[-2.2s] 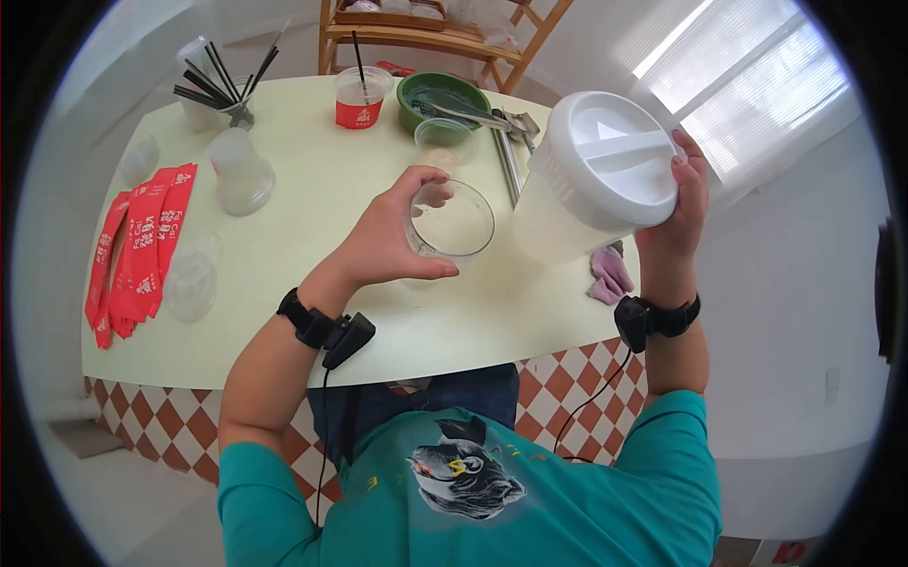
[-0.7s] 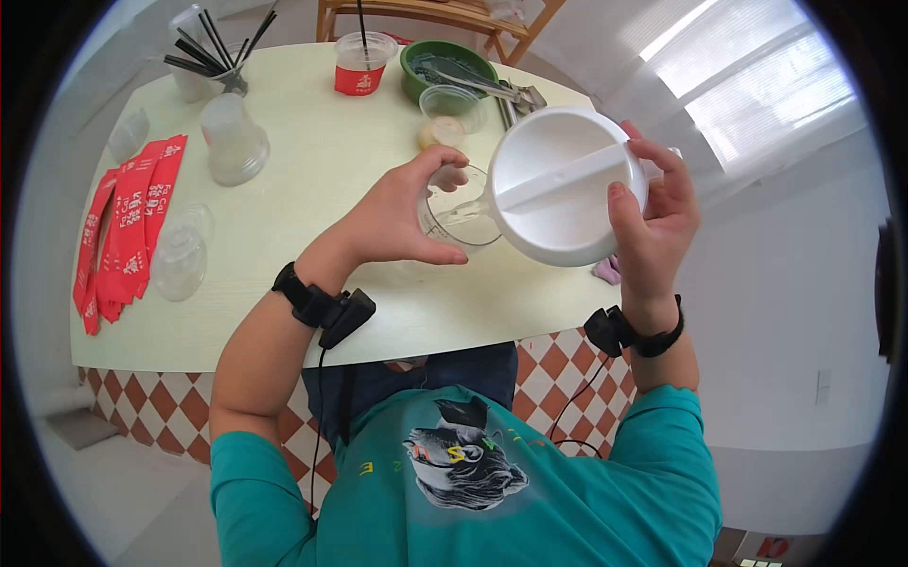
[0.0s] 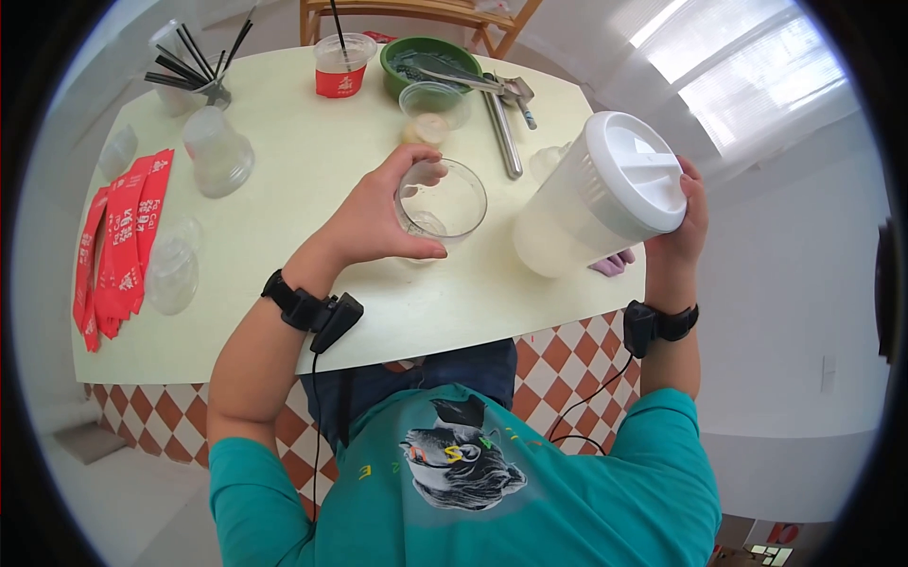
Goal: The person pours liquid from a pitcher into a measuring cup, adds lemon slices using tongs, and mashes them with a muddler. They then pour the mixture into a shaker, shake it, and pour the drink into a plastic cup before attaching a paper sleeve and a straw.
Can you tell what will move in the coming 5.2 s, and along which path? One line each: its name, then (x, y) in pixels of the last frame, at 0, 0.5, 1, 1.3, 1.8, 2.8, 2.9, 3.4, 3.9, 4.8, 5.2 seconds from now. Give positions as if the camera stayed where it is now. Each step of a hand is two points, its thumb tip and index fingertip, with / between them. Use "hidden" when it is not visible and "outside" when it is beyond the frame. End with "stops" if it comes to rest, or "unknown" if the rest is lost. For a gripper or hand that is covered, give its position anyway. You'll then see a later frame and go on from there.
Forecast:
translucent pitcher with white lid: (596, 194) (615, 191) (614, 187) (616, 186) (639, 157) stops
clear shaker cup with measuring marks: (436, 207) (431, 200) (427, 194) (425, 193) stops
clear domed shaker lid: (549, 163) (549, 163) (549, 163) (549, 163) (549, 163) hidden hidden (532, 138) (533, 140) (413, 150) (415, 152)
right hand: (684, 179)/(671, 156) (698, 179)/(681, 156) (710, 176)/(697, 170) (642, 198)/(693, 170) (624, 196)/(663, 173) (546, 131)/(545, 125) (549, 131)/(548, 125) (547, 118)/(547, 113) (541, 120)/(542, 116) (455, 150)/(446, 115) (456, 156)/(435, 127)

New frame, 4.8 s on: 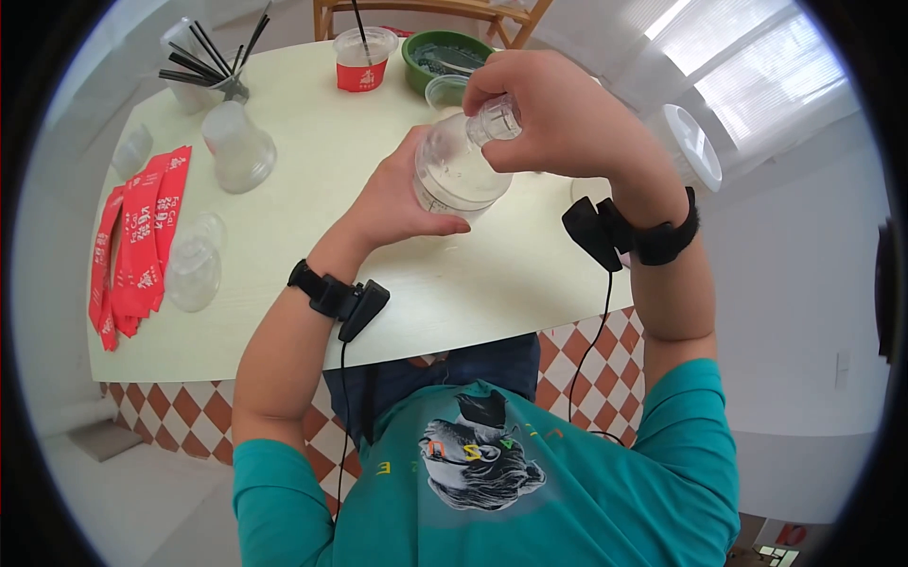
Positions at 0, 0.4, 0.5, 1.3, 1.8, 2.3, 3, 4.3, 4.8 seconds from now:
translucent pitcher with white lid: (678, 153) (678, 153) (678, 153) (678, 153) (678, 153) (678, 153) (665, 159) (640, 136) (640, 136)
clear domed shaker lid: (472, 146) (472, 149) (469, 153) (486, 155) (488, 158) (484, 158) (485, 155) stops
right hand: (497, 146)/(485, 110) (497, 152)/(474, 122) (493, 157)/(467, 125) (452, 158)/(454, 132) (499, 186)/(532, 101) (676, 226)/(703, 217) (725, 159)/(693, 135) (710, 168)/(700, 155) (442, 227)/(492, 113)

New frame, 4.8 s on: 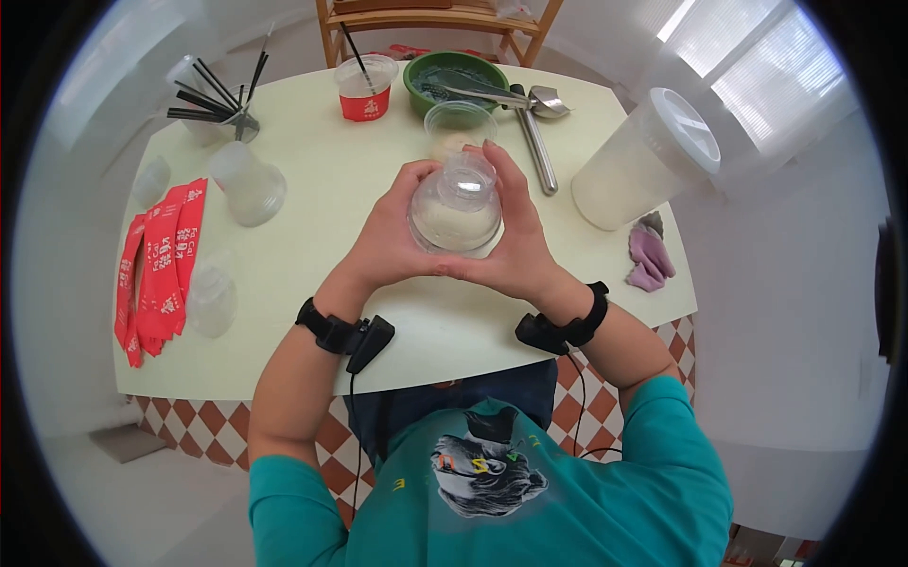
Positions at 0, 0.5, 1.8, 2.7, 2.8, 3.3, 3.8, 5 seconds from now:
clear shaker cup with measuring marks: (454, 231) (437, 213) (439, 193) (421, 199) (419, 202) (403, 178) (367, 167) (379, 161)
clear domed shaker lid: (460, 198) (438, 178) (448, 142) (447, 144) (443, 145) (560, 87) (433, 234) (426, 253)
perforated metal tongs: (487, 95) (487, 95) (487, 95) (487, 95) (487, 95) (487, 95) (487, 95) (474, 78)
left hand: (466, 264)/(444, 168) (379, 204)/(386, 139) (343, 144)/(355, 140) (438, 228)/(428, 139) (432, 230)/(426, 138) (416, 222)/(397, 134) (388, 198)/(353, 122) (400, 206)/(361, 130)
right hand: (437, 268)/(481, 148) (426, 246)/(455, 128) (428, 214)/(462, 86) (418, 204)/(474, 84) (414, 209)/(471, 85) (516, 117)/(589, 60) (438, 266)/(440, 179) (484, 89)/(490, 79)

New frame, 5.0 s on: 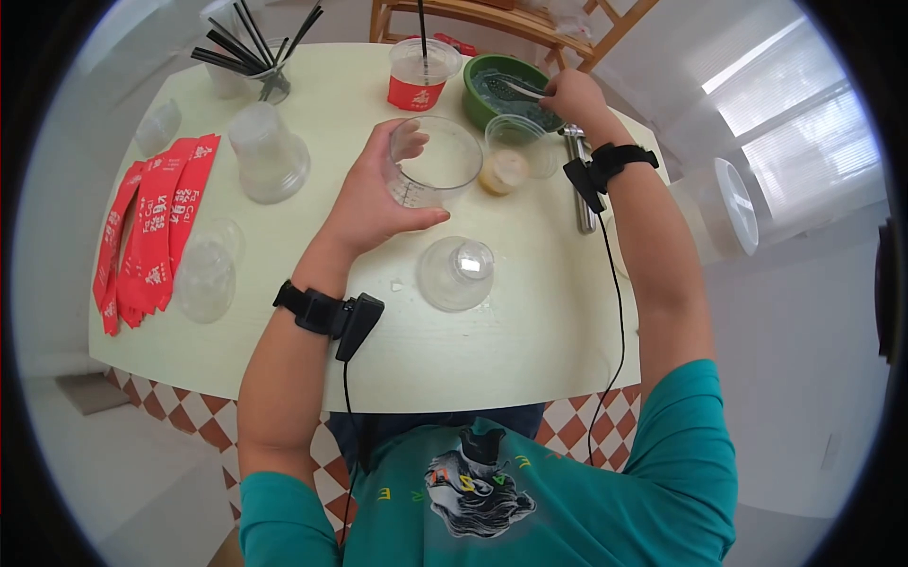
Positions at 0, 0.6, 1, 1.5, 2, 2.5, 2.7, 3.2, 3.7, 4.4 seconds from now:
perforated metal tongs: (528, 91) (536, 68) (490, 133) (540, 87) (523, 87) (533, 70) (505, 115) (539, 90) (549, 110) (549, 110)
right hand: (539, 105)/(547, 97) (570, 95)/(572, 87) (543, 144)/(529, 113) (560, 106)/(568, 97) (548, 100)/(553, 91) (567, 95)/(568, 81) (548, 132)/(542, 108) (562, 109)/(568, 99) (552, 150)/(566, 94) (469, 321)/(470, 234)

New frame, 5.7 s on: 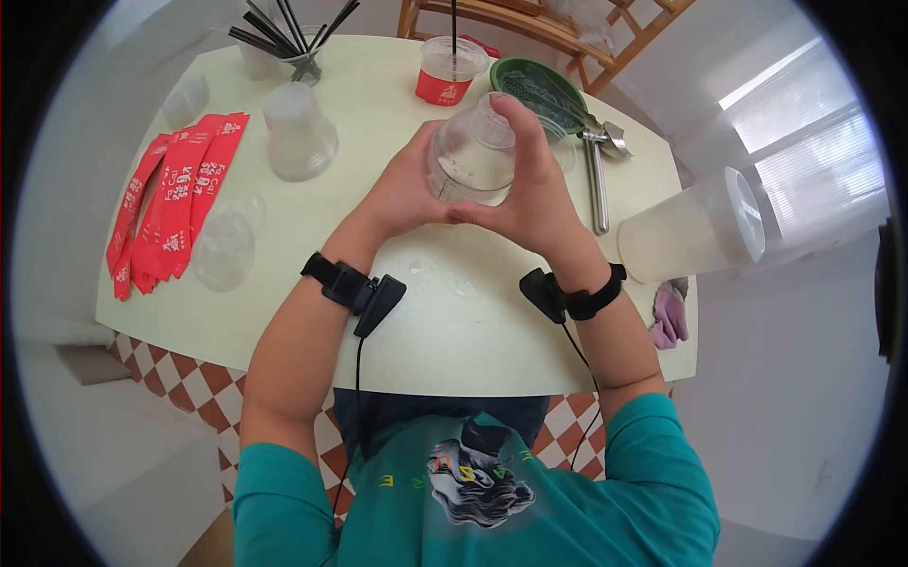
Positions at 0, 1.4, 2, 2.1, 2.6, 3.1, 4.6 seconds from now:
clear shaker cup with measuring marks: (463, 173) (552, 181) (498, 191) (491, 186) (477, 181) (470, 184) (485, 192)
clear domed shaker lid: (481, 143) (568, 138) (525, 155) (519, 155) (600, 162) (553, 237) hidden
left hand: (478, 218)/(466, 129) (421, 136)/(445, 119) (492, 243)/(496, 140) (490, 241)/(494, 139) (471, 239)/(478, 140) (465, 234)/(469, 137) (308, 112)/(282, 76)
right hand: (456, 210)/(489, 97) (529, 205)/(602, 90) (492, 219)/(547, 101) (487, 210)/(546, 99) (547, 213)/(662, 125) (539, 265)/(581, 203) (548, 249)/(563, 214)

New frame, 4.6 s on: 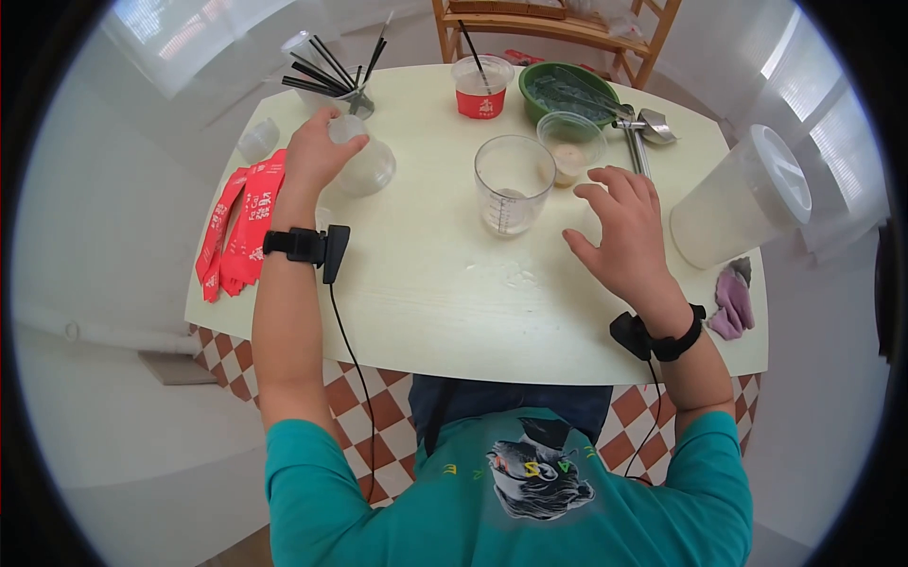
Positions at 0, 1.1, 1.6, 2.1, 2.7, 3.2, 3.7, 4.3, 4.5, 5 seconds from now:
clear shaker cup with measuring marks: (512, 186) (512, 186) (512, 186) (509, 182) (541, 163) (498, 144) (478, 132) (469, 128) (478, 126) (545, 178)
clear disposable plastic cup: (355, 149) (435, 164) (397, 149) (432, 171) (453, 184) (461, 189) (445, 196) (443, 205) (442, 208) (462, 187)
left hand: (361, 139)/(334, 112) (407, 227)/(390, 141) (422, 186)/(397, 124) (451, 207)/(428, 150) (462, 232)/(449, 165) (466, 237)/(456, 168) (469, 237)/(457, 175) (471, 233)/(462, 174) (467, 236)/(460, 174) (463, 231)/(451, 168)
right hand: (579, 231)/(586, 196) (464, 216)/(467, 211) (499, 209)/(549, 117) (486, 212)/(553, 128) (524, 204)/(565, 102) (502, 155)/(444, 127) (477, 182)/(419, 179) (469, 184)/(435, 176) (473, 180)/(428, 177) (536, 218)/(575, 120)

